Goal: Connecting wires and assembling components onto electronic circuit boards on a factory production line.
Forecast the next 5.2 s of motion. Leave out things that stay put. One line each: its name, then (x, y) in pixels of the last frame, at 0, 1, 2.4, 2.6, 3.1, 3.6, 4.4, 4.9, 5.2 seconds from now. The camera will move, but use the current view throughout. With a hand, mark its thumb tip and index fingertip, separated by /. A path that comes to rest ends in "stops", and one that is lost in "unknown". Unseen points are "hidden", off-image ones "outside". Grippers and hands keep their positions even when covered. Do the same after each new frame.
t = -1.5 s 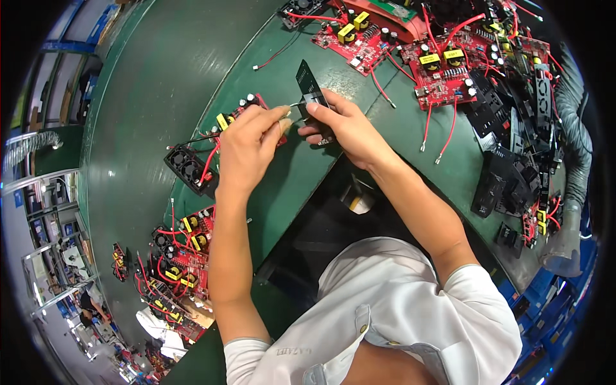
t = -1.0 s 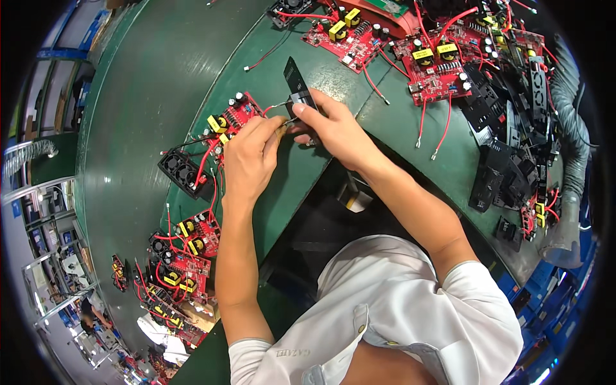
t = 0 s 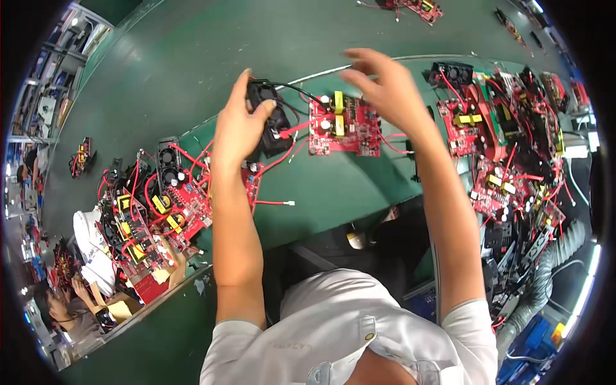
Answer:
black plastic end panel: (414, 159) (414, 159) (414, 159) (414, 159) (408, 127) (395, 119) (401, 122) (409, 120) (409, 122)
red circuit board with wires: (345, 125) (346, 121) (368, 119) (368, 118) (366, 114) stops
black dual fan panel: (269, 117) (268, 95) (278, 108) stops
left hand: (269, 103)/(242, 73) (304, 133)/(298, 125) (365, 136)/(377, 113) (366, 125)/(370, 115) (363, 140)/(370, 132) (361, 140)/(371, 133) (370, 144)/(381, 114) (364, 148)/(385, 125) (369, 144)/(377, 138)
right hand: (349, 76)/(354, 55) (381, 118)/(378, 113) (376, 116)/(376, 103) (379, 121)/(379, 104) (398, 155)/(402, 141) (385, 144)/(390, 127) (387, 151)/(404, 132) (374, 152)/(380, 144) (384, 149)/(389, 144)

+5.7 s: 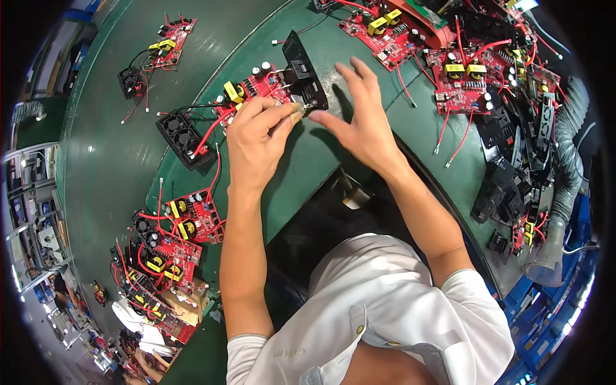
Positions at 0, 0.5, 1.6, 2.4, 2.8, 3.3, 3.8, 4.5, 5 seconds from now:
black plastic end panel: (304, 71) (292, 76) (301, 86) hidden hidden hidden hidden hidden hidden
red circuit board with wires: (252, 91) (252, 91) (239, 117) hidden hidden (104, 271) stops
black dual fan panel: (185, 141) (185, 141) (184, 123) hidden hidden hidden hidden hidden hidden
red circuit board with wires: (169, 44) (169, 44) (169, 44) (169, 44) (109, 87) (251, 123) (242, 124) stops
black dual fan panel: (131, 82) (131, 82) (131, 82) (131, 82) (54, 92) (171, 117) (176, 130) (179, 140) (179, 140)
black plastic end panel: hidden hidden hidden hidden hidden hidden (551, 109) outside (318, 90)
left hand: (290, 117)/(292, 105) (292, 118)/(292, 106) (191, 118)/(169, 96) (110, 141)/(115, 137) (61, 89)/(50, 87) (137, 104)/(121, 86) (222, 117)/(213, 91) (443, 207)/(453, 205) (323, 125)/(293, 84)
right hand: (315, 109)/(324, 85) (317, 111)/(311, 88) (303, 123)/(315, 90) (296, 134)/(297, 110) (521, 123)/(530, 112) (516, 130)/(526, 112) (562, 131)/(568, 112) unknown

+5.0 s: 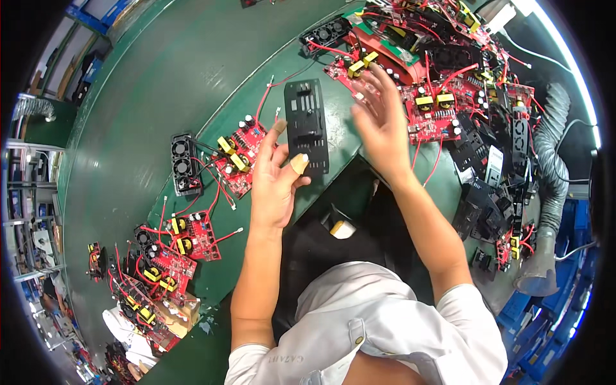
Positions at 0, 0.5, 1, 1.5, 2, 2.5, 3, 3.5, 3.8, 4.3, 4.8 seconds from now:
black plastic end panel: (306, 127) (317, 150) (344, 117) (351, 100) (324, 113) (324, 111) (324, 116) (326, 117) (329, 121) (326, 117) (332, 120)
left hand: (309, 157)/(287, 122) (293, 163)/(277, 113) (276, 117)/(275, 101) (291, 122)/(293, 109) (295, 126)/(297, 113) (292, 124)/(294, 115) (293, 126)/(294, 119) (345, 242)/(354, 234) (365, 259)/(351, 247) (375, 264)/(359, 244) (372, 241)/(364, 231)
right hand: (351, 106)/(361, 73) (353, 133)/(340, 124) (350, 124)/(334, 123) (355, 114)/(343, 103) (331, 122)/(324, 110) (323, 125)/(316, 109) (315, 134)/(315, 111) (318, 125)/(315, 112) (317, 117)/(312, 105) (313, 119)/(308, 111) (320, 121)/(313, 113)

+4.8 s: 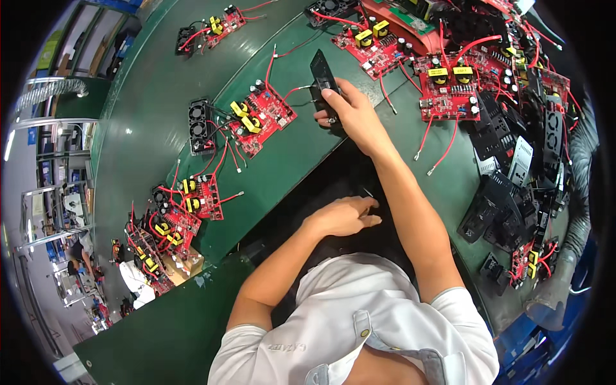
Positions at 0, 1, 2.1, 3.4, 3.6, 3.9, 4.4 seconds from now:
red circuit board with wires: (258, 119) (258, 119) (258, 119) (266, 112) (264, 113) (264, 114) (261, 103)
black dual fan panel: (200, 127) (200, 127) (200, 127) (205, 113) (204, 126) stops
black plastic end panel: (325, 89) (327, 88) (319, 80) (336, 66) stops
left hand: (379, 223)/(375, 212) (274, 68)/(263, 54) (297, 103)/(298, 95) (212, 132)/(180, 117) (202, 138)/(196, 126) (251, 144)/(241, 139) (262, 118)/(260, 113)
right hand: (324, 91)/(321, 83) (324, 92)/(322, 85) (315, 90)/(316, 77) (231, 111)/(234, 110) (243, 92)/(248, 91) (282, 105)/(282, 104) (279, 94)/(273, 94)

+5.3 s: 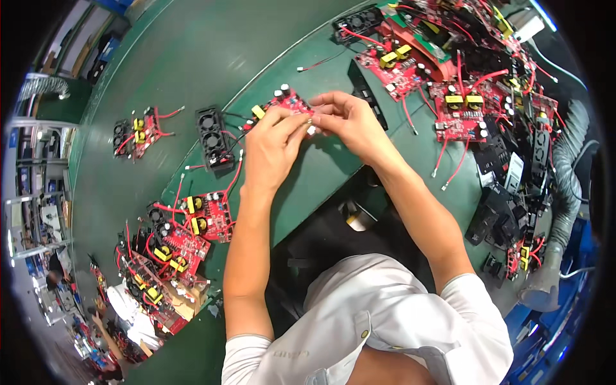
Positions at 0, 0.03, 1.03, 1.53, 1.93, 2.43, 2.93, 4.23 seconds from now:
red circuit board with wires: (281, 111) (279, 111) (277, 124) stops
black plastic end panel: (366, 91) (366, 91) (350, 105) (350, 107) (349, 108) (346, 96) (357, 101) (363, 97)
red circuit board with fan: (143, 132) (143, 132) (131, 156) (127, 160) (133, 52) (441, 46) (433, 78) (433, 78)
left hand: (305, 125)/(304, 116) (302, 126)/(301, 117) (132, 159)/(126, 150) (129, 160)/(128, 160) (127, 62)/(128, 55) (427, 48)/(414, 31) (263, 124)/(274, 84) (301, 136)/(303, 125)
right hand: (313, 118)/(310, 105) (321, 114)/(321, 96) (339, 132)/(367, 102) (344, 129)/(370, 99) (348, 126)/(372, 98) (352, 128)/(363, 107) (359, 124)/(375, 97) (311, 125)/(308, 115)

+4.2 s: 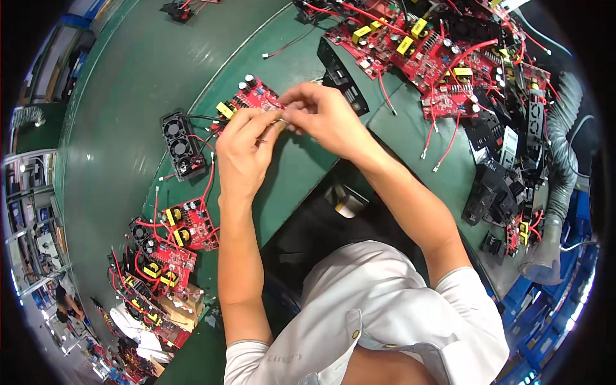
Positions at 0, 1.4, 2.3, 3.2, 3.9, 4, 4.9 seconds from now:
black plastic end panel: (341, 75) (284, 87) (282, 86) (276, 86) (300, 81) (300, 81) (285, 85)
left hand: (276, 125)/(276, 112) (278, 128)/(282, 116) (286, 128)/(283, 118) (282, 127)/(281, 118) (280, 134)/(283, 103) (284, 139)/(287, 115) (283, 133)/(282, 121)
right hand: (285, 112)/(281, 101) (303, 118)/(299, 99) (302, 119)/(300, 98) (297, 122)/(293, 99) (290, 141)/(292, 136) (294, 136)/(298, 134) (309, 121)/(310, 100)

